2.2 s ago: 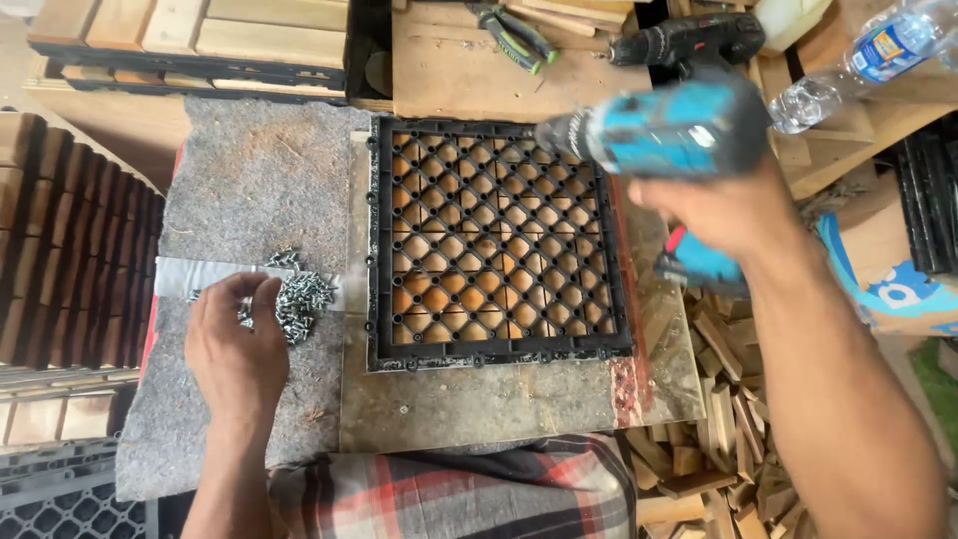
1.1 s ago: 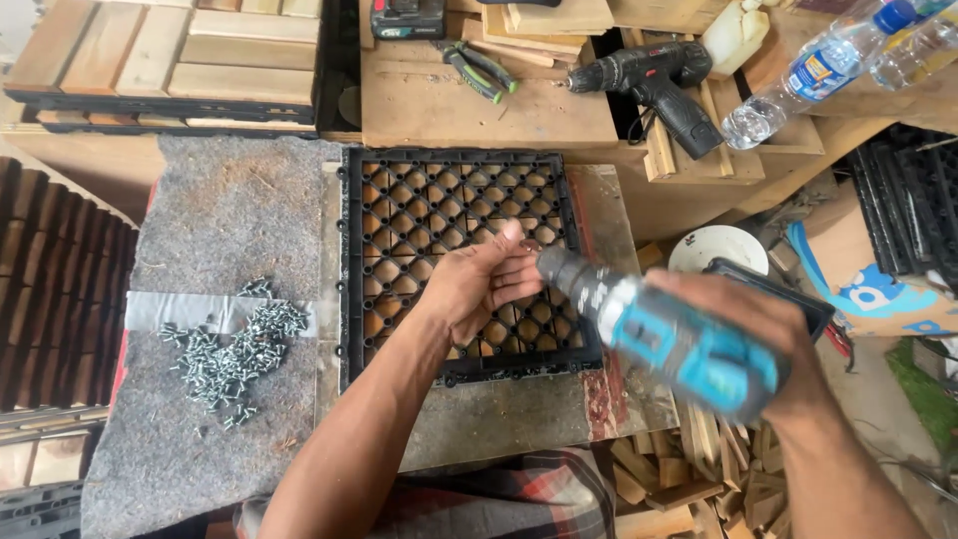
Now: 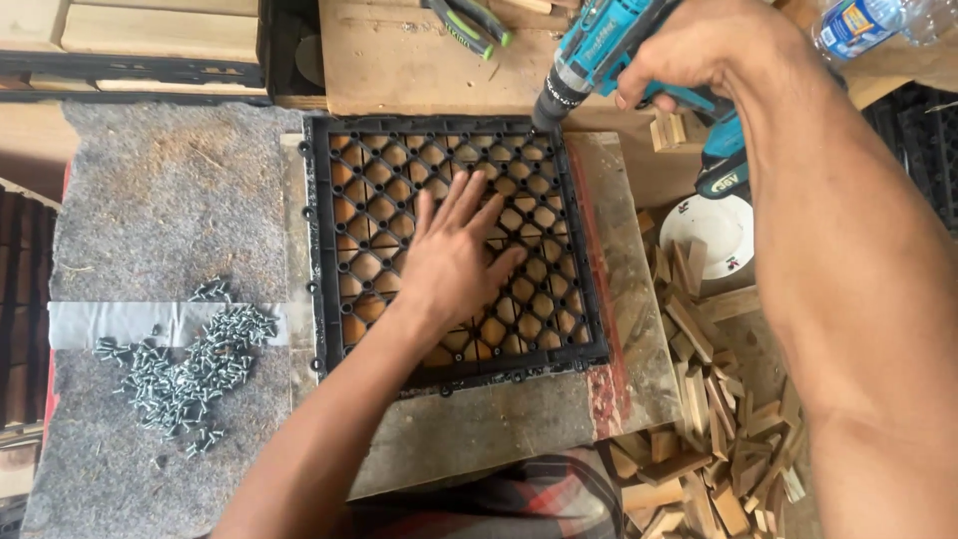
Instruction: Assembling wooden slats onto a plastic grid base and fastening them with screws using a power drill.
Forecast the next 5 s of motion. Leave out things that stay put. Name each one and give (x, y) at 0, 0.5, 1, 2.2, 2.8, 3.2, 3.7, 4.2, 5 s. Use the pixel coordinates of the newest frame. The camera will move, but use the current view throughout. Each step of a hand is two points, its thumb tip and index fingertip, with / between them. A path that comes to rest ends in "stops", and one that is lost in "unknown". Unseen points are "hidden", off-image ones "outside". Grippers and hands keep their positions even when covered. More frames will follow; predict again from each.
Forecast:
teal cordless drill: (614, 37) (639, 80) (787, 293) (700, 371) (788, 248) (715, 127) (662, 97) (728, 210) (762, 325)
small silver screw: hidden hidden hidden (520, 254) (595, 210) (570, 181) hidden hidden hidden
left hand: (525, 252)/(497, 194) (237, 356)/(193, 329) (234, 313)/(224, 293) (509, 243)/(525, 248) (519, 261)/(541, 235) (526, 222)/(540, 232) (555, 240)/(546, 239) (546, 223)/(547, 222) (547, 240)/(556, 253)
right hand: (626, 102)/(640, 106) (631, 146)/(652, 116) (712, 324)/(738, 285) (658, 389)/(664, 360) (725, 294)/(750, 228) (692, 199)/(698, 193) (664, 177)/(668, 165) (688, 261)/(683, 193) (720, 342)/(731, 273)

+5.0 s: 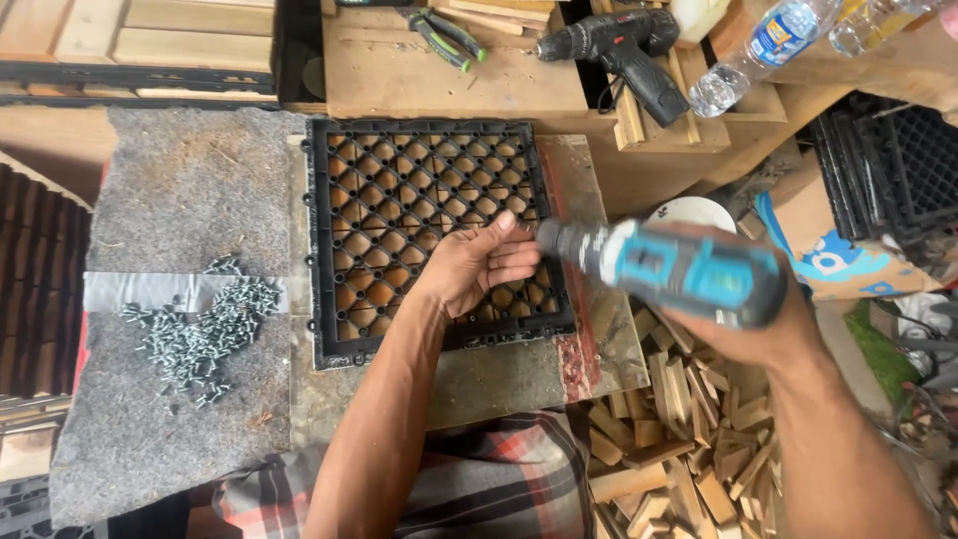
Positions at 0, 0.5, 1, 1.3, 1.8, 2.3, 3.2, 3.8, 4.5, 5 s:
teal cordless drill: (681, 273) (641, 158) (603, 120) (589, 141) (729, 255) (684, 359) (666, 390) (700, 412) (649, 195) (641, 185)
small silver screw: (522, 229) (529, 198) hidden hidden hidden hidden hidden hidden hidden hidden
small silver screw: hidden hidden hidden hidden hidden hidden (516, 285) (544, 287) (540, 234) (536, 228)
left hand: (512, 218)/(523, 234) (567, 277)/(498, 209) (566, 275)/(495, 204) (451, 248)/(438, 223) (199, 336)/(192, 331) (311, 278)/(306, 272) (503, 273)/(513, 272) (533, 270)/(547, 279) (470, 261)/(476, 242) (485, 248)/(489, 249)
right hand: (651, 291)/(653, 229) (625, 218)/(638, 195) (622, 184)/(629, 179) (612, 201)/(620, 194) (677, 298)/(683, 261) (626, 395)/(649, 388) (610, 409)/(619, 390) (708, 405)/(687, 350) (645, 251)/(647, 247) (636, 243)/(638, 234)

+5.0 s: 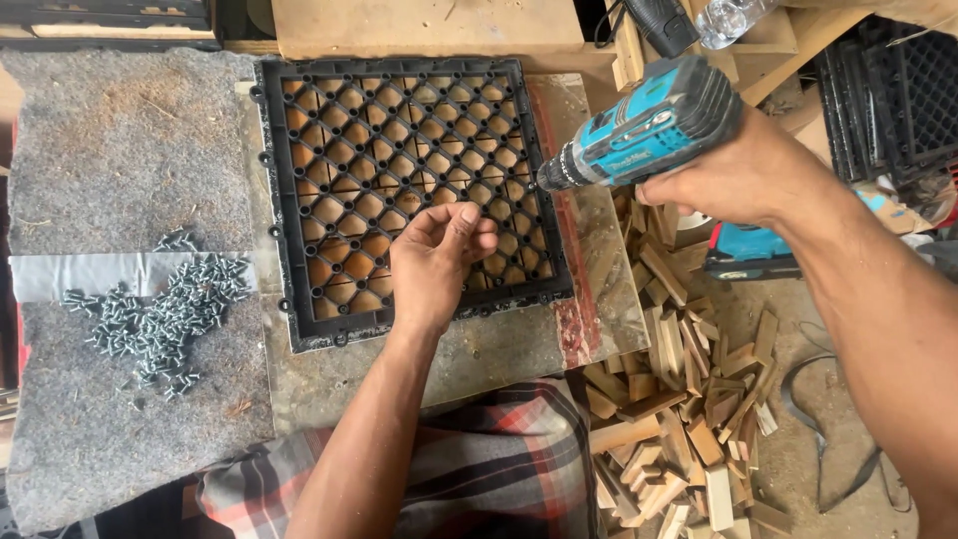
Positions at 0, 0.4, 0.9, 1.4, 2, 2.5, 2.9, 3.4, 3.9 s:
teal cordless drill: (653, 132) (634, 103) (680, 197) (652, 225) (578, 113) (562, 80) (536, 61) (593, 125) (592, 174)
small silver screw: hidden hidden hidden (451, 201) (435, 176) (443, 161) hidden hidden hidden
left hand: (475, 211)/(479, 212) (482, 217)/(483, 210) (448, 205)/(464, 207) (438, 201)/(457, 208) (198, 304)/(114, 279) (173, 317)/(155, 312) (281, 214)/(280, 202) (380, 151)/(395, 160) (368, 137)/(397, 151)
right hand: (646, 199)/(647, 189) (641, 173)/(651, 174) (633, 250)/(656, 218) (611, 279)/(615, 230) (572, 189)/(569, 172) (565, 160)/(561, 146) (560, 136)/(566, 134) (555, 188)/(571, 143) (546, 239)/(560, 252)

